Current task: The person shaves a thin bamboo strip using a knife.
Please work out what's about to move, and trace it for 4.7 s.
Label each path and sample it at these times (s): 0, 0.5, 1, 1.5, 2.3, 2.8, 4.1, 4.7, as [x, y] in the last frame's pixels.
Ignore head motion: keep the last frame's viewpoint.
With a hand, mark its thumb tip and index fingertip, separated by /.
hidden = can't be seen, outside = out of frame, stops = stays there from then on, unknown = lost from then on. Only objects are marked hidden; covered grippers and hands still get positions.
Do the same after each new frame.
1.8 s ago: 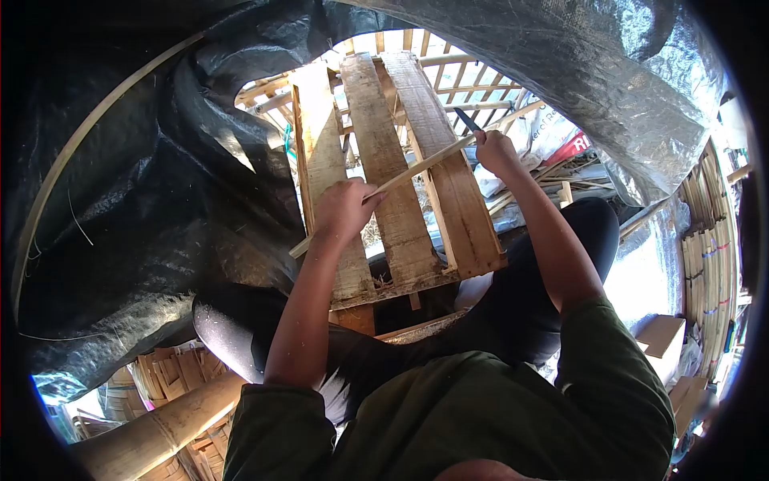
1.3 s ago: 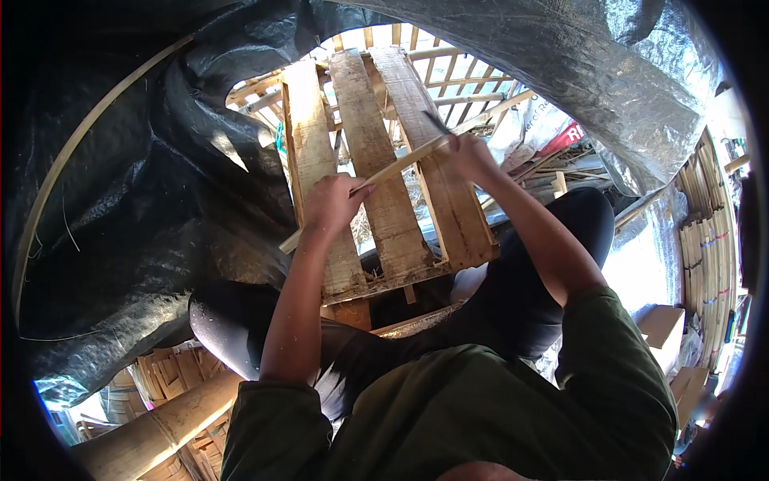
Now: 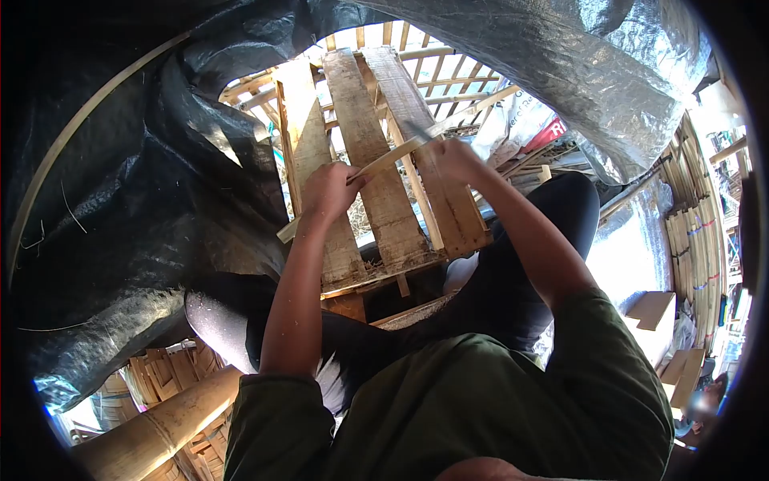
knife with pink handle: [429, 139] [448, 130] [433, 136] [436, 134] [431, 141] [420, 142] [404, 160] [459, 120]
right hand: [437, 142]/[445, 153] [439, 138]/[448, 153] [430, 145]/[439, 164] [434, 133]/[445, 152] [439, 134]/[441, 152] [431, 144]/[429, 154] [423, 148]/[427, 164] [436, 139]/[435, 160]

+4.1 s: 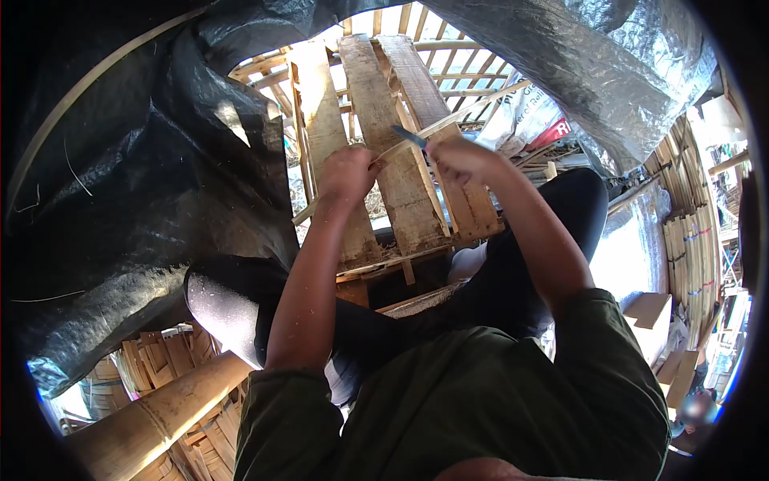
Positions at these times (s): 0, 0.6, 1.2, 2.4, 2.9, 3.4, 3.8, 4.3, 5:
thin bamboo strip: [416, 138] [419, 137] [417, 139] [412, 139] [411, 141] [409, 142] [398, 122] [404, 115] [402, 111]
knife with pink handle: [422, 142] [477, 108] [434, 134] [421, 139] [404, 151] [451, 108] [430, 170] [481, 120] [472, 107]
left hand: [382, 163]/[374, 163] [385, 165]/[375, 162] [384, 166]/[371, 167] [381, 167]/[371, 167] [383, 166]/[376, 162] [383, 166]/[373, 166] [370, 143]/[356, 149] [371, 135]/[359, 138] [368, 133]/[358, 133]
right hand: [441, 131]/[445, 148] [454, 124]/[451, 145] [448, 127]/[448, 144] [437, 136]/[438, 151] [410, 147]/[426, 166] [451, 113]/[460, 132] [444, 172]/[443, 166] [488, 125]/[494, 123] [474, 111]/[482, 112]

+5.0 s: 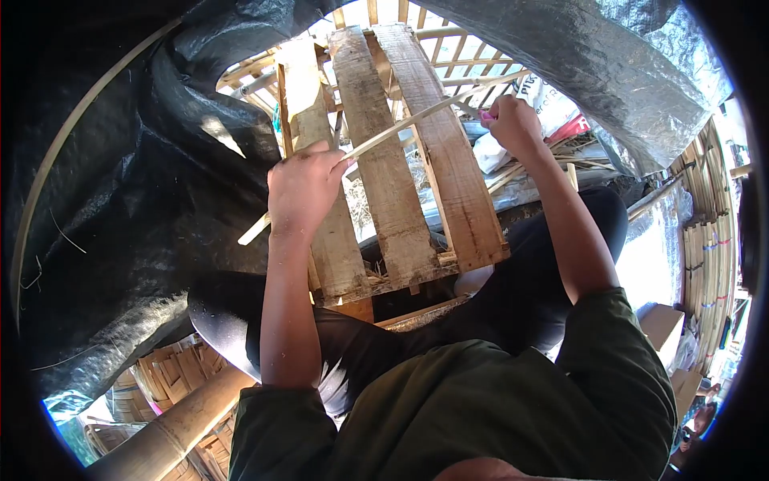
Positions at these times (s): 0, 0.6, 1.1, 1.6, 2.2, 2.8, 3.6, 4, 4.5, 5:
thin bamboo strip: [389, 132] [377, 140] [382, 154] [372, 173] [361, 194] [342, 195] [301, 207] [302, 222] [314, 224] [319, 189]
knife with pink handle: [479, 113] [467, 137] [412, 141] [493, 60] [559, 12] outside outside outside outside [576, 7]
silver-black plastic tarp: [584, 51] [584, 51] [584, 51] [573, 41] [602, 45] [606, 38] [601, 50] [600, 54] [607, 55] [622, 64]
left hand: [349, 162]/[339, 162] [336, 171]/[328, 169] [353, 178]/[343, 180] [337, 199]/[328, 196] [288, 241]/[280, 234] [209, 379]/[206, 374] [213, 470]/[209, 472] outside [228, 475]/[221, 475] [233, 432]/[221, 432]
right hand: [481, 118]/[491, 119] [477, 143]/[487, 136] [426, 145]/[425, 130] [500, 63]/[503, 56] [567, 23]/[569, 20] outside outside outside outside [589, 23]/[591, 37]

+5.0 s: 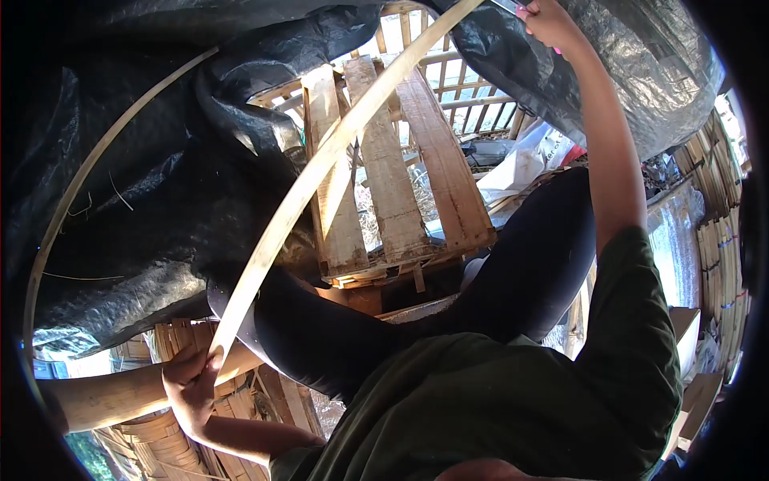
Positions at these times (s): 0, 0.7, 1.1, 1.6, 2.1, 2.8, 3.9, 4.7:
thin bamboo strip: [322, 162] [329, 93] [373, 81] [369, 85] [346, 128] [349, 149] [374, 141] [377, 148]
knife with pink handle: [515, 8] [470, 62] [437, 86] [409, 98] [417, 90] [417, 106] [401, 140] [391, 142]
left hand: [222, 356]/[211, 358] [270, 215]/[265, 209] [336, 182]/[330, 179] [332, 186]/[327, 181] [259, 212]/[268, 193] [247, 241]/[255, 222] [331, 191]/[332, 179] [341, 201]/[339, 194]
right hand: [528, 18]/[534, 30] [478, 67]/[487, 70] [445, 90]/[451, 90] [412, 107]/[413, 70] [425, 96]/[422, 59] [423, 110]/[420, 85] [406, 148]/[405, 135] [393, 147]/[391, 126]

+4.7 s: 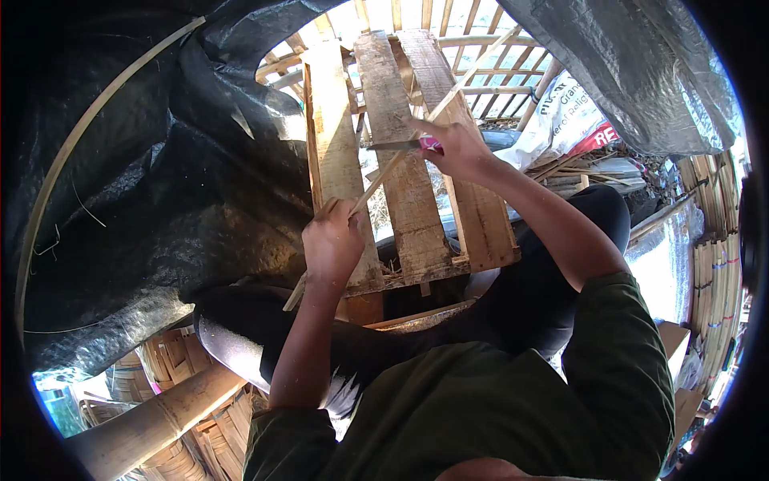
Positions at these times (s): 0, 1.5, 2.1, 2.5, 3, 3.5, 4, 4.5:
knife with pink handle: [416, 144] [420, 117] [419, 116] [417, 121] [434, 109] [413, 133] [441, 111] [425, 127]
left hand: [356, 215]/[353, 208] [361, 210]/[354, 216] [364, 208]/[358, 213] [365, 207]/[359, 211] [368, 213]/[362, 216] [369, 214]/[364, 219] [366, 210]/[362, 214] [365, 209]/[360, 212]
right hand: [419, 152]/[417, 125] [420, 120]/[439, 140] [419, 124]/[436, 144] [419, 136]/[433, 150] [437, 110]/[454, 130] [416, 135]/[433, 155] [444, 120]/[446, 130] [427, 140]/[432, 146]

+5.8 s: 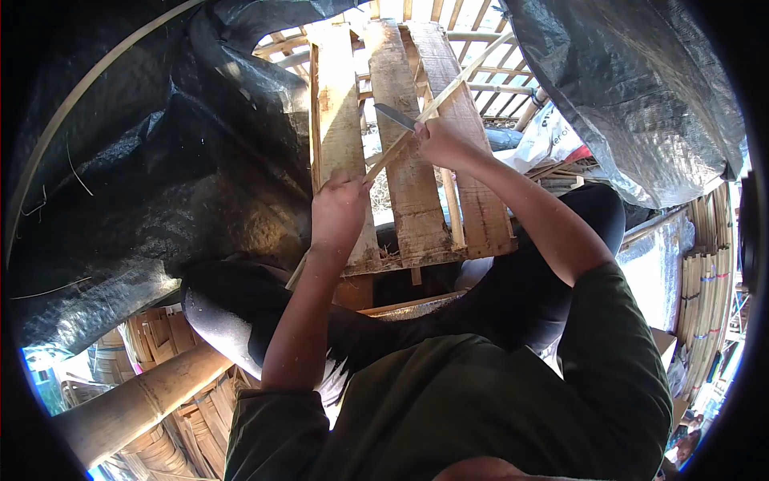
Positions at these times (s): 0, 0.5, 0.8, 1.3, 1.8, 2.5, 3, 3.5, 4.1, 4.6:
thin bamboo strip: [402, 138] [406, 138] [405, 141] [391, 142] [373, 153] [338, 117] [341, 120] [323, 163] [320, 167] [335, 196]
knife with pink handle: [411, 124] [433, 66] outside [482, 31] [485, 38] [510, 79] [562, 100] [595, 30] [518, 6] outside
silver-black plastic tarp: [620, 87] [620, 87] [617, 38] [604, 49] [595, 59] [592, 55] [619, 50] [616, 67] [584, 36] [584, 31]
left hand: [369, 185]/[360, 189] [369, 187]/[360, 190] [370, 189]/[359, 195] [343, 199]/[337, 202] [211, 307]/[209, 310] [195, 306]/[196, 313] [221, 278]/[223, 280] [227, 291]/[221, 291] [208, 360]/[203, 365] [210, 416]/[210, 423]
right hand: [414, 131]/[425, 149] [437, 83]/[447, 80] outside [494, 29]/[492, 28] [492, 41]/[494, 39] [527, 91]/[523, 85] [567, 120]/[579, 123] [595, 23]/[610, 29] [525, 4]/[536, 6] outside

